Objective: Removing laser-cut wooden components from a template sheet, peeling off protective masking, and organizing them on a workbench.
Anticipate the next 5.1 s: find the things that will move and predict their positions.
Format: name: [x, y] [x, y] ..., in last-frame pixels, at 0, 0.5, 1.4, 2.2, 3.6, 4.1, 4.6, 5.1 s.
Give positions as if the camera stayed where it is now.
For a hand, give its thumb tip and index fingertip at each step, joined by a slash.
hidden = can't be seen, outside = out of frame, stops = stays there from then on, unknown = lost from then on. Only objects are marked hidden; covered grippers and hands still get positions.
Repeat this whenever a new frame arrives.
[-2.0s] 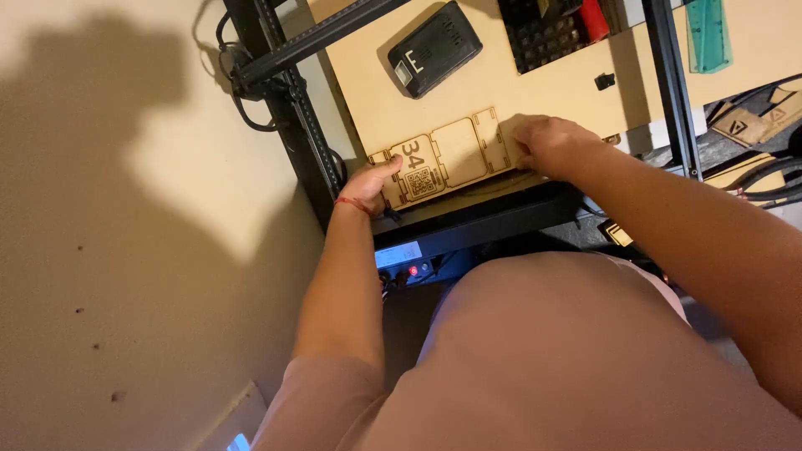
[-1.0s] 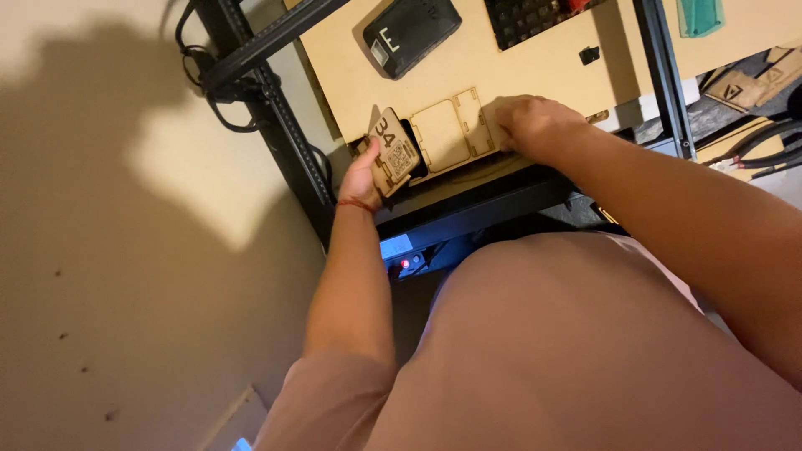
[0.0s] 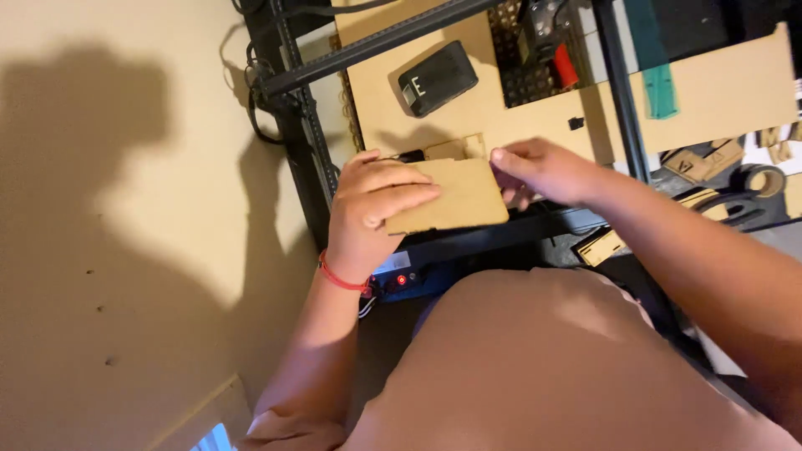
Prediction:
wooden panel engraved with 34 and QR code: [461, 194] [522, 214] [514, 283] [531, 277] [531, 361] [549, 333] [545, 321] [536, 385]
narrow wooden base strip with slots: [401, 200] [436, 205] [439, 284] [438, 267] [448, 355] [457, 312] [461, 301] [459, 374]
strip of black tape: hidden [409, 135] [416, 202] [418, 193] [431, 267] [437, 265] [430, 253] [442, 263]
left hand: [437, 199]/[437, 191] [379, 194]/[402, 193] [415, 324]/[432, 276] [405, 290]/[432, 261] [501, 358]/[514, 355] [523, 325]/[505, 285] [495, 318]/[502, 284] [461, 358]/[466, 382]
right hand: [494, 154]/[490, 179] [545, 234]/[510, 187] [540, 284]/[514, 278] [560, 296]/[529, 255] [532, 379]/[485, 322] [522, 346]/[489, 295] [525, 335]/[490, 283] [536, 415]/[491, 370]

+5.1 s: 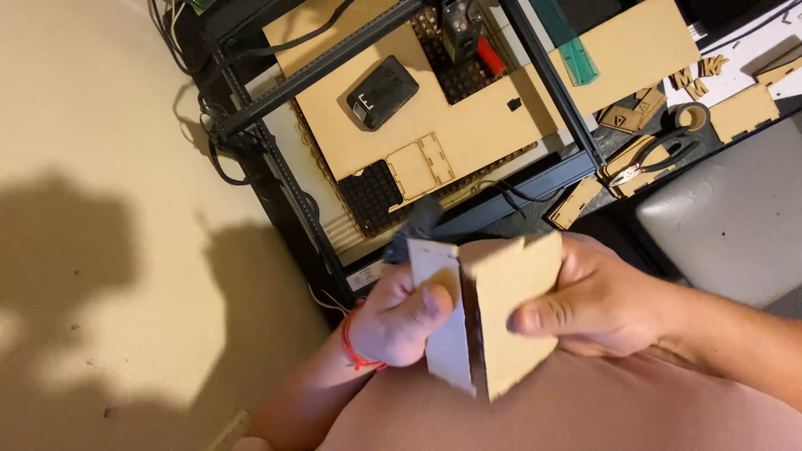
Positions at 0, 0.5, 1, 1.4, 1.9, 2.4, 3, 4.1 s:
wooden panel engraved with 34 and QR code: [514, 307] [540, 266] [630, 269] [620, 278] [571, 270] [537, 284] [528, 271] [579, 204]
narrow wooden base strip with slots: [444, 316] [412, 267] [430, 286] [454, 270] [521, 249] [507, 246] [499, 241] [535, 187]
strip of black tape: [411, 231] [370, 193] [401, 384] [431, 367] [456, 323] [448, 310] [442, 289] [427, 243]
left hand: [439, 294]/[455, 327] [401, 246]/[414, 284] [472, 277]/[450, 273] [476, 253]/[460, 271] [466, 240]/[482, 234] [485, 257]/[479, 255] [455, 241]/[475, 220] [437, 228]/[459, 206]
right hand: [519, 330]/[474, 308] [538, 275]/[502, 259] [628, 291]/[589, 302] [642, 281]/[578, 316] [572, 292]/[521, 283] [534, 308]/[489, 285] [531, 295]/[484, 269] [581, 175]/[568, 183]

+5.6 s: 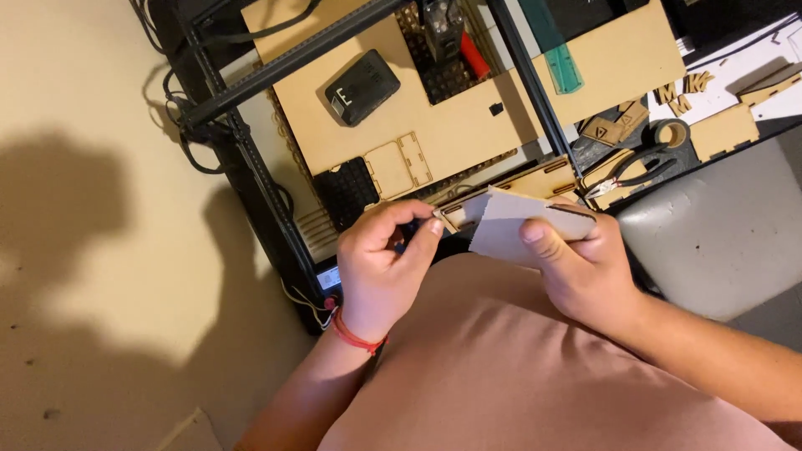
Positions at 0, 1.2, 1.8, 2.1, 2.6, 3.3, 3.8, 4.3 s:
wooden panel engraved with 34 and QR code: [524, 228] [645, 178] [624, 200] [649, 186] [712, 173] [736, 128] [717, 134] [717, 134]
narrow wooden base strip with slots: [495, 198] [587, 179] [583, 195] [609, 183] [675, 157] [731, 113] [721, 121] [721, 121]
left hand: [432, 218]/[428, 206] [468, 238]/[468, 242] [589, 225]/[566, 197] [619, 195]/[621, 184] [690, 175]/[687, 168] [456, 197]/[447, 191] [387, 179]/[360, 177] [382, 175]/[367, 178]
right hand: [520, 222]/[528, 252] [654, 161]/[657, 172] [619, 186]/[611, 177] [666, 165]/[656, 152] [735, 163]/[734, 147] [740, 160]/[720, 139] [484, 174]/[479, 165] [446, 181]/[449, 163]

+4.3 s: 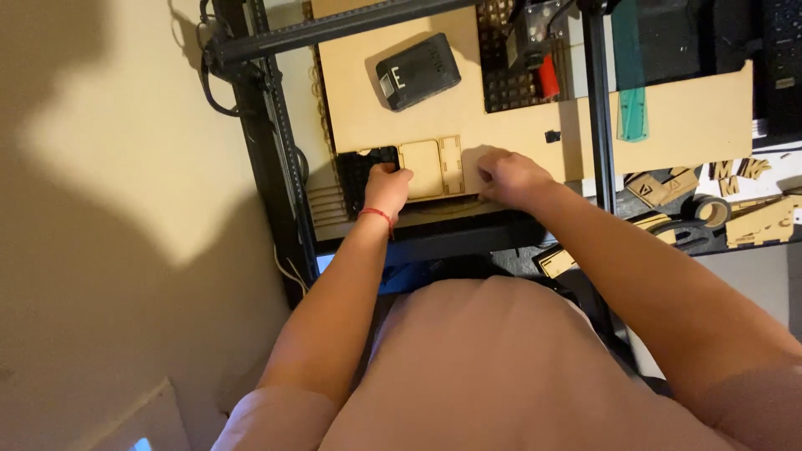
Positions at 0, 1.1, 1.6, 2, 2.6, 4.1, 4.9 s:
rounded wooden panel with faint lettering: [421, 168] [422, 171] [423, 173] [422, 172] [428, 173] [426, 169] [426, 190]
left hand: [419, 173]/[399, 169] [416, 163]/[407, 172] [417, 165]/[408, 174] [399, 146]/[402, 173] [413, 134]/[405, 163] [418, 178]/[405, 145] [419, 188]/[415, 173]

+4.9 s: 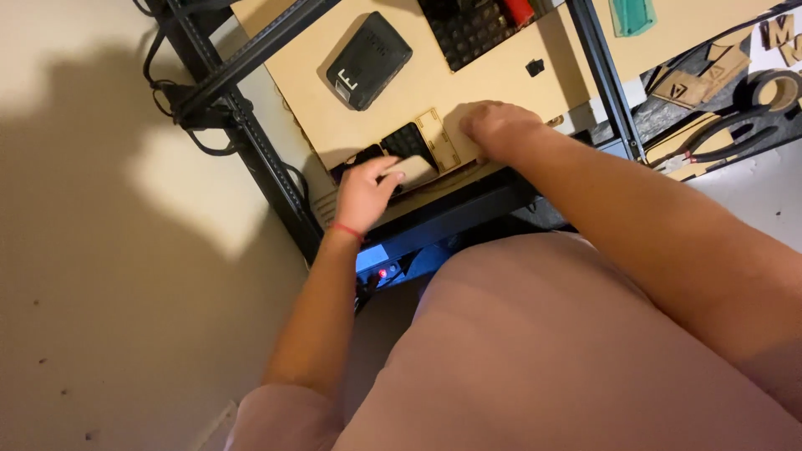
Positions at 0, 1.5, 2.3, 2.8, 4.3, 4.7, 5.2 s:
rounded wooden panel with faint lettering: [411, 172] [373, 272] [377, 315] [324, 289] [489, 180] [509, 179] [512, 175]
thin wooden scrap stick: hidden [443, 285] [450, 303] [508, 318] outside outside outside
left hand: [400, 174]/[395, 159] [387, 274]/[387, 251] [385, 338]/[378, 318] [312, 299]/[342, 274] [473, 191]/[468, 188] [497, 191]/[491, 187] [498, 195]/[494, 191]
right hand: [484, 164]/[482, 138] [388, 313]/[424, 308] [427, 324]/[454, 330] [461, 327]/[467, 333] outside outside outside

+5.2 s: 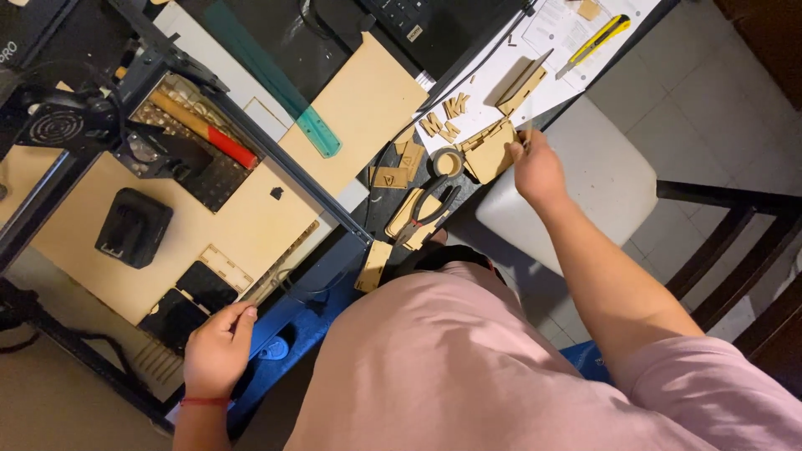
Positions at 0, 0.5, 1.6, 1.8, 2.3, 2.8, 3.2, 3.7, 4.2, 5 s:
wooden panel engraved with 34 and QR code: [490, 152] [496, 150] [306, 29] [273, 36] [206, 92] stops
narrow wooden base strip with slots: [486, 135] [484, 136] [294, 30] [265, 44] [233, 82] [233, 82] [233, 82] [233, 82] [233, 82] hidden
thin wooden scrap stick: [528, 128] [559, 148] outside [309, 35] [241, 222] [235, 251] stops
left hand: [249, 312]/[255, 306] [248, 317]/[251, 310] [223, 346]/[230, 338] [208, 369]/[208, 361] [219, 279]/[190, 281] [212, 279]/[205, 275] [232, 257]/[230, 259] [218, 276]/[223, 274] [205, 262]/[222, 269] [210, 273]/[208, 272]
right hand: [515, 144]/[520, 141] [534, 163]/[536, 160] [342, 6]/outside [287, 8]/[287, 3] [240, 230]/[213, 201] [273, 266]/[248, 232] [276, 264]/[249, 230] stops

